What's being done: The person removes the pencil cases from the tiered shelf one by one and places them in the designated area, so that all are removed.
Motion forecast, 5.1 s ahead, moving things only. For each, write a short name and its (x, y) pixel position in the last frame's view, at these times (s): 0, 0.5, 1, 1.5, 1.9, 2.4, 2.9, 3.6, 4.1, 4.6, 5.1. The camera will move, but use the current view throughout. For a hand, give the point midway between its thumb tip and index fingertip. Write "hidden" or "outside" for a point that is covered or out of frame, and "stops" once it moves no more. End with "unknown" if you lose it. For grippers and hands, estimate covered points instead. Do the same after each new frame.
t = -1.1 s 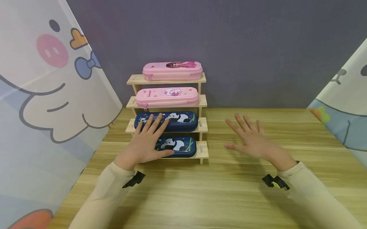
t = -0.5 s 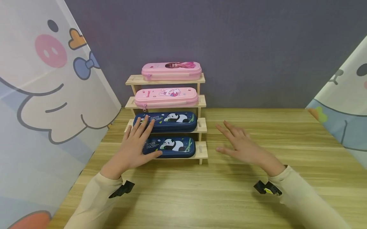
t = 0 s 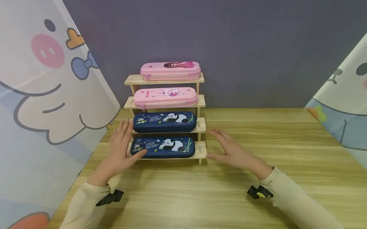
navy panda pencil case: (163, 146) (163, 146) (163, 146) (163, 146) (163, 146) (163, 146) (166, 149) (180, 145) (192, 144) (206, 139) (217, 134)
left hand: (137, 136) (112, 140) (115, 147) (122, 155) (124, 157) unknown
right hand: (207, 144) (199, 146) (194, 148) (187, 149) (183, 149) (182, 149) (187, 153) (204, 150) (219, 148) (235, 145) (247, 141)

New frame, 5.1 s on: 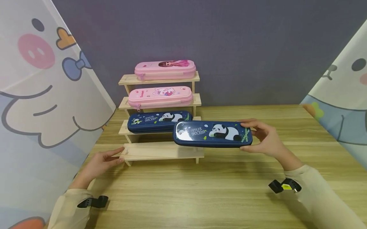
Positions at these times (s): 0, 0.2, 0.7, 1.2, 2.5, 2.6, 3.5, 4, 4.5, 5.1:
navy panda pencil case: (213, 134) (217, 130) (224, 124) (226, 117) (233, 100) (234, 100) (234, 106) (235, 111) (234, 114) (228, 119)
right hand: (244, 140) (249, 137) (254, 133) (256, 129) (254, 116) (254, 115) (247, 115) (246, 119) (244, 123) (236, 129)

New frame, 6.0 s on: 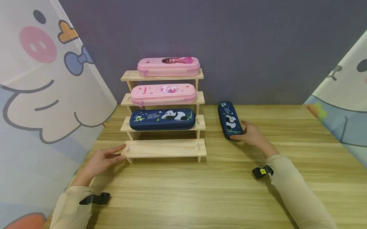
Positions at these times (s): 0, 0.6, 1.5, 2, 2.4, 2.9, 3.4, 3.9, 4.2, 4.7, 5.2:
navy panda pencil case: (162, 119) (162, 119) (162, 119) (162, 119) (162, 119) (162, 119) (162, 119) (162, 119) (163, 120) (166, 123) (174, 125)
right hand: (239, 129) (240, 125) (228, 122) (217, 118) (210, 117) (201, 117) (192, 117) (186, 115) (185, 119) (188, 126) (197, 128)

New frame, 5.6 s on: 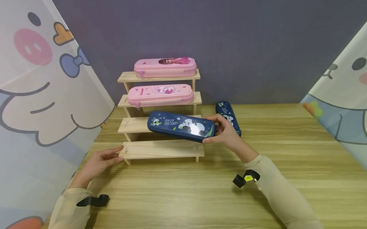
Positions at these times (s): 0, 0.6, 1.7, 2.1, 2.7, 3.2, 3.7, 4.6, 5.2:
navy panda pencil case: (182, 126) (200, 125) (223, 122) (227, 120) (236, 119) (244, 114) (247, 111) (251, 105) (253, 103)
right hand: (204, 132) (224, 132) (250, 131) (255, 130) (266, 129) (271, 126) (273, 123) (270, 120) (268, 119)

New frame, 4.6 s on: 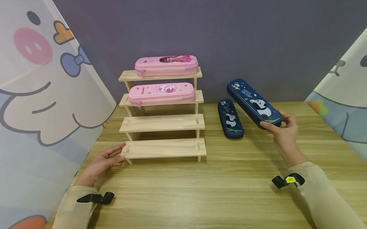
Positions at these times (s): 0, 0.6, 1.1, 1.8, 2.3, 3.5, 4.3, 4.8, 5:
navy panda pencil case: (254, 104) (256, 102) (256, 103) (253, 109) (252, 112) (249, 115) stops
right hand: (273, 119) (271, 118) (268, 118) (263, 122) (262, 123) (259, 123) (259, 126) (261, 126) (264, 127)

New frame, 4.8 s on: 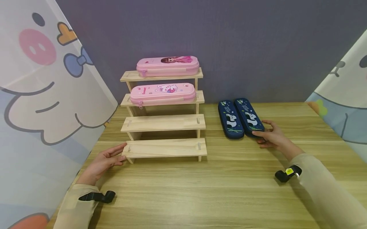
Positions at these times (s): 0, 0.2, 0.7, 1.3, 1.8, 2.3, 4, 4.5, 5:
right hand: (261, 127) (265, 127) (274, 128) (277, 120) (268, 113) (260, 110) (224, 96) (213, 90) (206, 85)

